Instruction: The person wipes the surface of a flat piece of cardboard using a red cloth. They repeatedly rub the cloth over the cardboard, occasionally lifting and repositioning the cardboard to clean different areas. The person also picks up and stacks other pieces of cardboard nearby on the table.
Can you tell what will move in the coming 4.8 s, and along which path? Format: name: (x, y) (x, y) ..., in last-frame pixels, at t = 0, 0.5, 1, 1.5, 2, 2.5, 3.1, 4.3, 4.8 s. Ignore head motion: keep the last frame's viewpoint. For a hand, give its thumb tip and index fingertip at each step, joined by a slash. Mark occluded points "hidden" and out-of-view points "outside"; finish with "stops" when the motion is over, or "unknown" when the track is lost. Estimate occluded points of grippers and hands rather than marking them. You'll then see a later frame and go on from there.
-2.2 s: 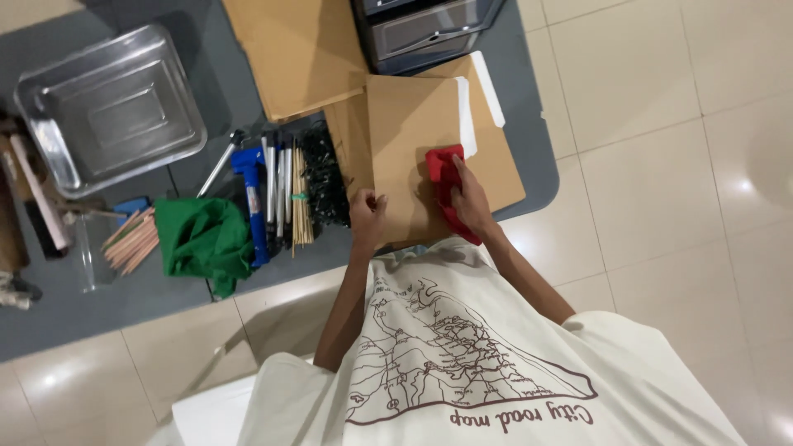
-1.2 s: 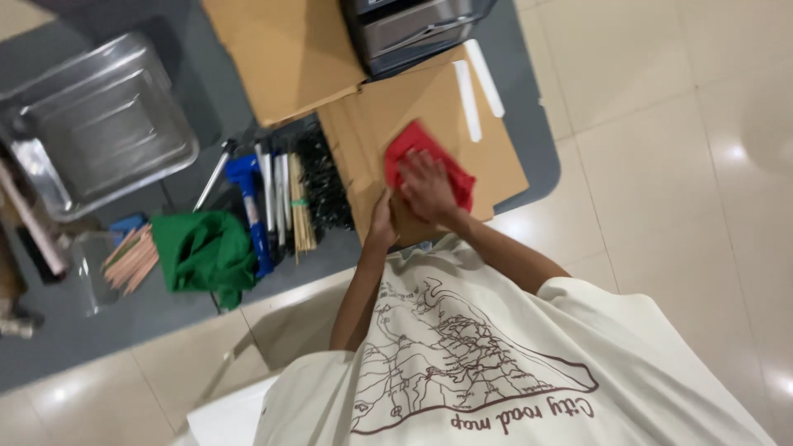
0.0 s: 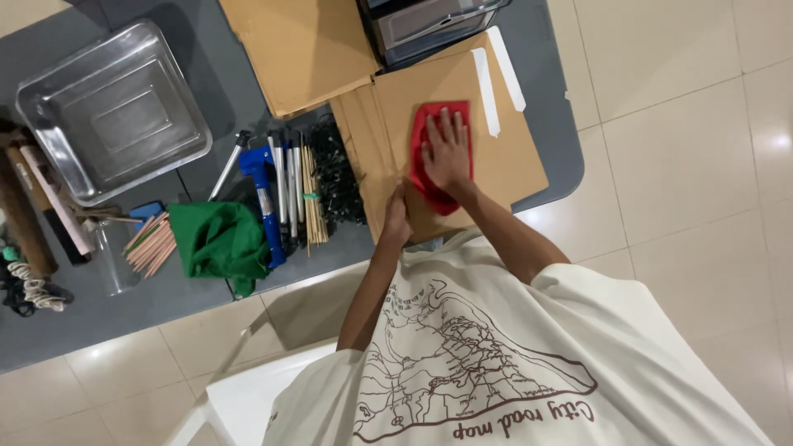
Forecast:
red cloth: (440, 151) (469, 148) (428, 163) (450, 90) (433, 168) (433, 175) (517, 166) (428, 90) (420, 167)
brown cardboard folder with white strip: (440, 145) (437, 144) (434, 146) (440, 149) (439, 150) (442, 148) (423, 124) (423, 135) (421, 141)
left hand: (399, 184)/(412, 180) (395, 183)/(408, 179) (392, 181)/(405, 178) (396, 181)/(401, 185) (391, 192)/(401, 187) (397, 181)/(406, 175) (424, 177)/(419, 154) (400, 178)/(395, 178) (373, 182)/(387, 168)
right hand: (427, 144)/(432, 114) (456, 140)/(459, 109) (411, 166)/(405, 138) (432, 83)/(439, 49) (415, 175)/(402, 154) (424, 155)/(419, 136) (492, 154)/(478, 116) (407, 82)/(415, 48) (401, 174)/(388, 148)

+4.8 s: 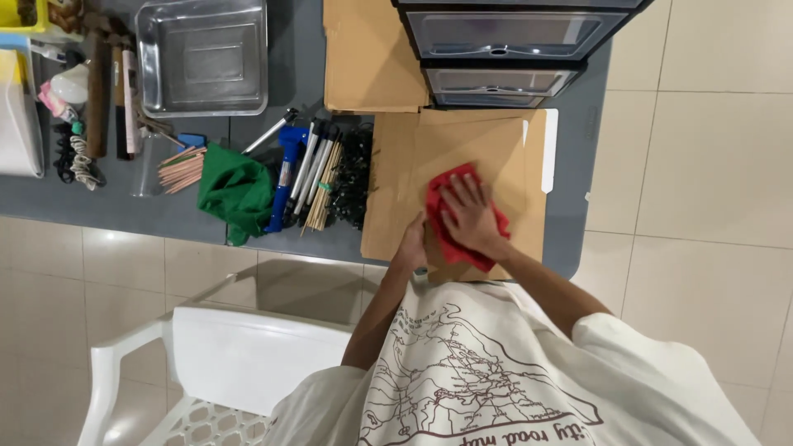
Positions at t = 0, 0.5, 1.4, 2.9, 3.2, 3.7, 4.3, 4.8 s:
red cloth: (463, 216) (445, 173) (450, 264) (540, 252) (541, 264) (546, 283) (544, 290) (545, 295)
brown cardboard folder with white strip: (476, 192) (472, 195) (468, 211) (474, 194) (431, 187) (373, 160) (415, 95) (424, 90)
left hand: (417, 209)/(435, 201) (428, 225)/(427, 221) (408, 214)/(426, 214) (429, 201)/(430, 206) (377, 204)/(377, 210) (323, 171)/(326, 169) (374, 89)/(376, 86) (380, 85)/(364, 54)
right hand: (444, 214)/(443, 187) (424, 167)/(426, 141) (442, 271)/(435, 242) (533, 247)/(550, 224) (534, 251)/(558, 237) (534, 270)/(559, 257) (535, 275)/(561, 263) (537, 280)/(562, 269)

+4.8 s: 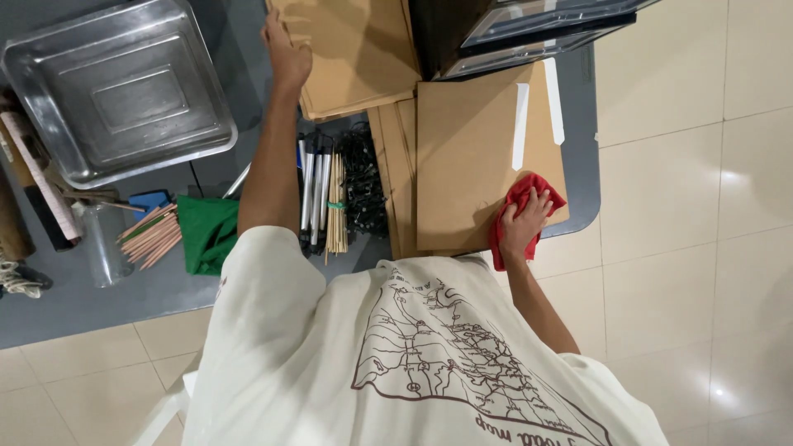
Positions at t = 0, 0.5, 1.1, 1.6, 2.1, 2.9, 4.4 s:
red cloth: (524, 214) (523, 216) (445, 238) (456, 214) (473, 226) (471, 201) (506, 168)
brown cardboard folder with white strip: (349, 37) (329, 59) stops
brown cardboard folder with white strip: (468, 164) (468, 164) (463, 200) (456, 208) (447, 203) (465, 208) (482, 207)
left hand: (302, 40)/(274, 6) (419, 184)/(414, 176) (417, 209)/(417, 186) (413, 214)/(413, 188) (408, 202)/(413, 200) (412, 209)/(419, 202) (417, 217)/(421, 215)
right hand: (514, 203)/(534, 186) (514, 204)/(534, 187) (433, 237)/(434, 213) (441, 206)/(455, 181) (461, 218)/(470, 193) (461, 193)/(474, 169) (491, 157)/(508, 131)

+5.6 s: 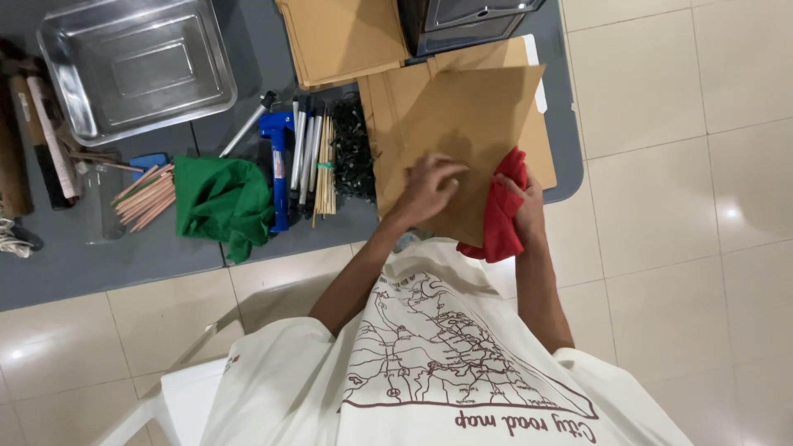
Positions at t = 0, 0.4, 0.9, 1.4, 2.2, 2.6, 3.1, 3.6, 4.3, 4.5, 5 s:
red cloth: (501, 211) (523, 206) (467, 195) (492, 150) (494, 129) (452, 173) (497, 84) (429, 97) (445, 96) (437, 158) (485, 182)
brown cardboard folder with white strip: (468, 146) (464, 159) (468, 136) (464, 135) (458, 141) (456, 136) (456, 141) (446, 144) (455, 153) stops
left hand: (459, 192)/(469, 174) (410, 176)/(409, 161) (425, 165)/(430, 156) (422, 172)/(425, 163) (419, 176)/(422, 169) (408, 169)/(417, 163) (418, 172)/(421, 167) (413, 180)/(411, 168) (410, 183)/(410, 175) (393, 173)/(407, 176) (412, 186)/(414, 182)
right hand: (502, 175)/(502, 165) (521, 174)/(524, 168) (458, 183)/(479, 154) (470, 146)/(484, 119) (473, 127)/(488, 98) (434, 187)/(428, 157) (478, 77)/(495, 52) (411, 102)/(412, 86) (426, 95)/(433, 71) (417, 163)/(416, 133) (467, 185)/(475, 152)

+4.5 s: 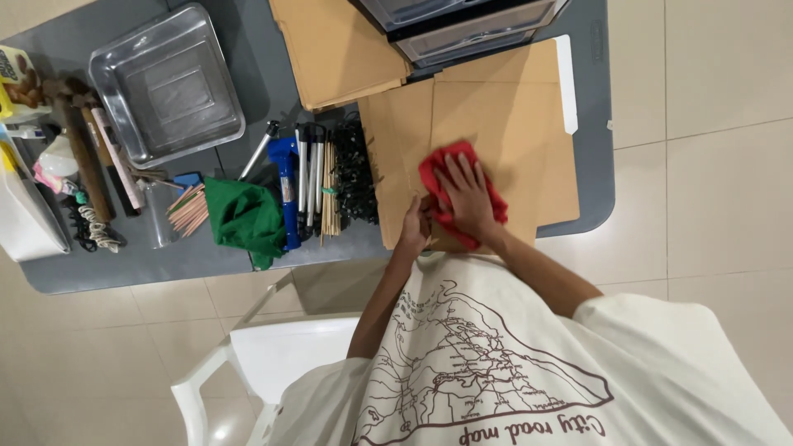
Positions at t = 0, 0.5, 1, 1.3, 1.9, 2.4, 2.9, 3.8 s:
red cloth: (460, 195) (515, 217) (553, 188) (538, 183) (531, 191) (535, 200) (546, 204) (539, 211)
brown cardboard folder with white strip: (487, 167) (479, 181) (411, 202) (374, 207) (328, 69) (343, 24) (360, 82) (360, 82)
brown cardboard folder with white strip: (561, 149) (561, 149) (561, 149) (561, 149) (561, 149) (561, 149) (561, 149) (497, 176)
left hand: (419, 197)/(434, 198) (439, 211)/(442, 205) (388, 225)/(388, 223) (348, 219)/(347, 216) (307, 89)/(308, 88) (313, 46)/(297, 31) (431, 146)/(429, 137) (463, 183)/(465, 163)
right hand: (438, 200)/(436, 169) (495, 218)/(503, 185) (533, 176)/(559, 154) (518, 176)/(540, 149) (512, 184)/(533, 158) (516, 195)/(535, 168) (550, 183)/(586, 156) (547, 186)/(582, 163)

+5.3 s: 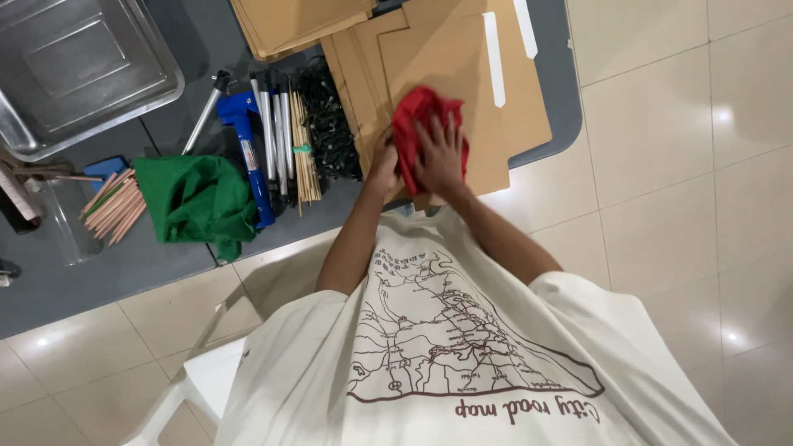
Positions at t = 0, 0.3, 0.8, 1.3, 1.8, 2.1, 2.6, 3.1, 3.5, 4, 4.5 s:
red cloth: (428, 136) (468, 165) (426, 145) (481, 76) (437, 87) (483, 110) (440, 172) (459, 195) (521, 188) (442, 204) (446, 154)
brown cardboard folder with white strip: (444, 109) (443, 107) (443, 101) (450, 114) (455, 123) (451, 126) (447, 124) (437, 142) (456, 165) (448, 156) (450, 152)
left hand: (403, 132)/(405, 120) (399, 130)/(408, 126) (401, 133)/(402, 119) (404, 135)/(406, 128) (404, 156)/(407, 143) (400, 149)/(401, 143) (396, 144)/(407, 141) (411, 141)/(442, 148) (412, 166)/(410, 162) (411, 163)/(412, 150) (414, 170)/(414, 153)
right hand: (416, 157)/(418, 121) (455, 167)/(461, 149) (402, 151)/(401, 124) (465, 74)/(476, 42) (415, 90)/(409, 65) (468, 108)/(478, 78) (422, 174)/(418, 149) (461, 187)/(468, 143) (530, 168)/(538, 144) (425, 216)/(431, 183) (427, 160)/(439, 125)

